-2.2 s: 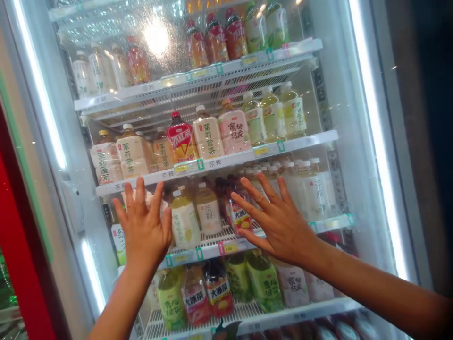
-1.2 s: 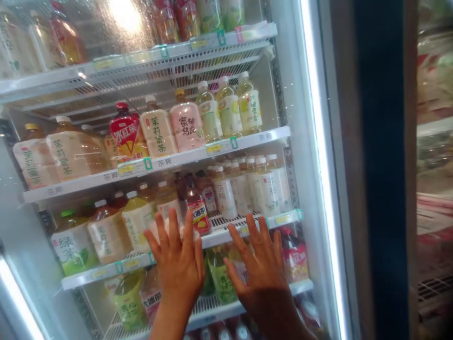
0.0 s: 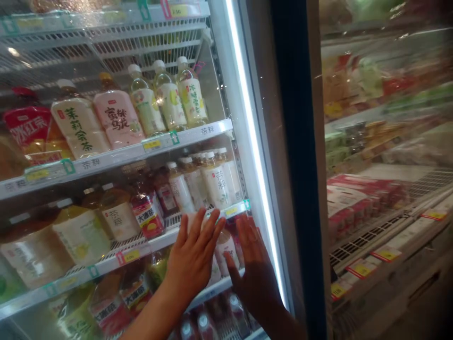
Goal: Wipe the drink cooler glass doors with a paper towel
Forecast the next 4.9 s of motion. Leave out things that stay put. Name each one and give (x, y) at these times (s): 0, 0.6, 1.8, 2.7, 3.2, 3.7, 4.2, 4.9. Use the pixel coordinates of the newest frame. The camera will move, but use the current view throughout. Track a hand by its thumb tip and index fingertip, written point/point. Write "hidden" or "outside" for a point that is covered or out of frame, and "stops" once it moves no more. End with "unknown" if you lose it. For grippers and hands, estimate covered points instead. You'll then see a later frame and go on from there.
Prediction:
crumpled white paper towel: (205, 227) (159, 223) outside outside (83, 286) (124, 222) (148, 208) (121, 285)
left hand: (213, 242)/(224, 217) (184, 240)/(187, 213) outside (65, 337)/(24, 334) (117, 285)/(98, 267) (147, 251)/(141, 228) (159, 232)/(152, 215) (129, 292)/(125, 272)
right hand: (228, 250)/(236, 222) (200, 249)/(204, 223) (108, 282)/(83, 264) (122, 284)/(101, 266) (173, 274)/(160, 254) (195, 263)/(190, 238) (207, 261)/(205, 237) (189, 256)/(180, 233)

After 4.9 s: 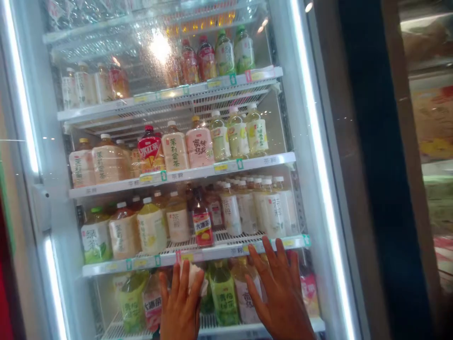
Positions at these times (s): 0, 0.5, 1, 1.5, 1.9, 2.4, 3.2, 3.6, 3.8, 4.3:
crumpled white paper towel: (192, 274) (139, 291) (122, 271) (136, 257) (142, 250) (156, 194) (161, 207) (165, 214) (83, 153) (106, 100)
left hand: (194, 284)/(200, 264) (143, 296)/(139, 279) (127, 272)/(124, 254) (140, 260)/(133, 240) (150, 259)/(143, 238) (166, 211)/(160, 185) (163, 220)/(168, 196) (152, 220)/(165, 197) (97, 181)/(85, 149) (119, 119)/(103, 79)
right hand: (252, 270)/(252, 245) (203, 260)/(195, 238) (158, 256)/(146, 233) (156, 254)/(145, 230) (178, 247)/(165, 225) (216, 234)/(206, 210) (233, 215)/(226, 191) (193, 203)/(181, 178) unknown

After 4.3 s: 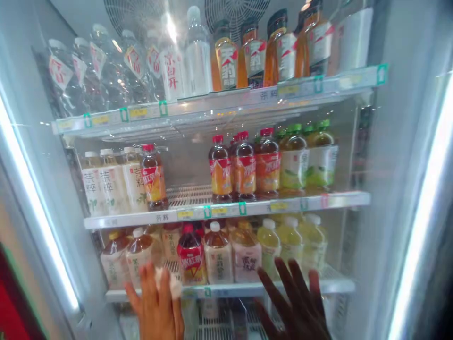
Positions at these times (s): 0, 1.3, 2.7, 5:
crumpled white paper towel: (167, 282) (307, 263) hidden hidden
left hand: (178, 286)/(165, 265) (301, 279)/(324, 254) (143, 254)/(126, 232) unknown
right hand: (264, 298)/(261, 273) outside/(361, 313) (165, 243)/(160, 203) (293, 255)/(323, 220)

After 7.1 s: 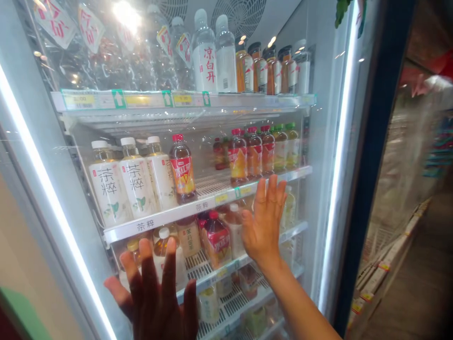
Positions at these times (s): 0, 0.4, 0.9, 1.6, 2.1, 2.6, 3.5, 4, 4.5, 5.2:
crumpled white paper towel: hidden hidden (343, 162) hidden hidden hidden (239, 221) hidden hidden hidden
left hand: (182, 274)/(172, 246) (234, 241)/(235, 209) (282, 219)/(293, 190) (283, 231)/(293, 206) (279, 232)/(290, 209) (246, 256)/(249, 228) (200, 283)/(204, 261) (225, 272)/(227, 249) (266, 252)/(276, 225) (270, 247)/(281, 222)
right hand: (238, 216)/(261, 185) (272, 206)/(292, 177) (312, 192)/(332, 166) (344, 186)/(356, 162) (325, 183)/(344, 158) (271, 212)/(289, 179) (214, 253)/(226, 222) (240, 253)/(252, 221) (277, 235)/(291, 208) (319, 180)/(341, 155)

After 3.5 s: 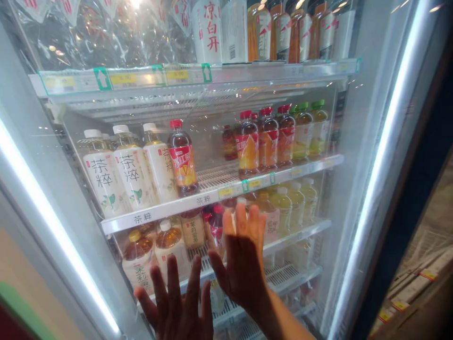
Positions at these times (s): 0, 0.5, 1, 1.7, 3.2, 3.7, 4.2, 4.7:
crumpled white paper towel: (241, 220) hidden hidden hidden (225, 143) (230, 135) hidden hidden
left hand: (196, 282)/(196, 263) (224, 273)/(223, 252) (274, 255)/(287, 227) (280, 249)/(294, 223) (163, 212)/(156, 166) (176, 208)/(163, 159) (267, 182)/(288, 125) (325, 172)/(352, 126)
right hand: (211, 253)/(224, 221) (241, 254)/(256, 221) (290, 237)/(309, 207) (352, 173)/(391, 138) (173, 186)/(185, 119) (184, 193)/(181, 132) (301, 143)/(345, 79) (363, 148)/(403, 95)

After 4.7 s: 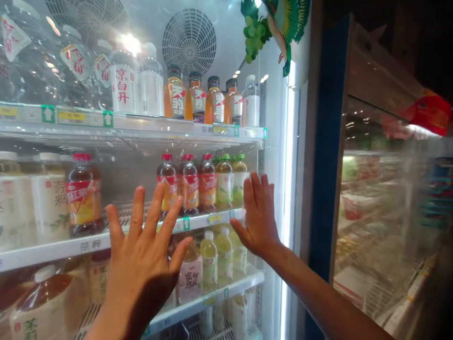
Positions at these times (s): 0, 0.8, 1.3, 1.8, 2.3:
left hand: (183, 233)/(184, 196) (195, 250)/(195, 215) (159, 310)/(162, 275) outside/(110, 315) outside
right hand: (230, 211)/(250, 172) (236, 226)/(260, 192) (178, 286)/(200, 244) (127, 298)/(148, 259) (74, 293)/(86, 253)

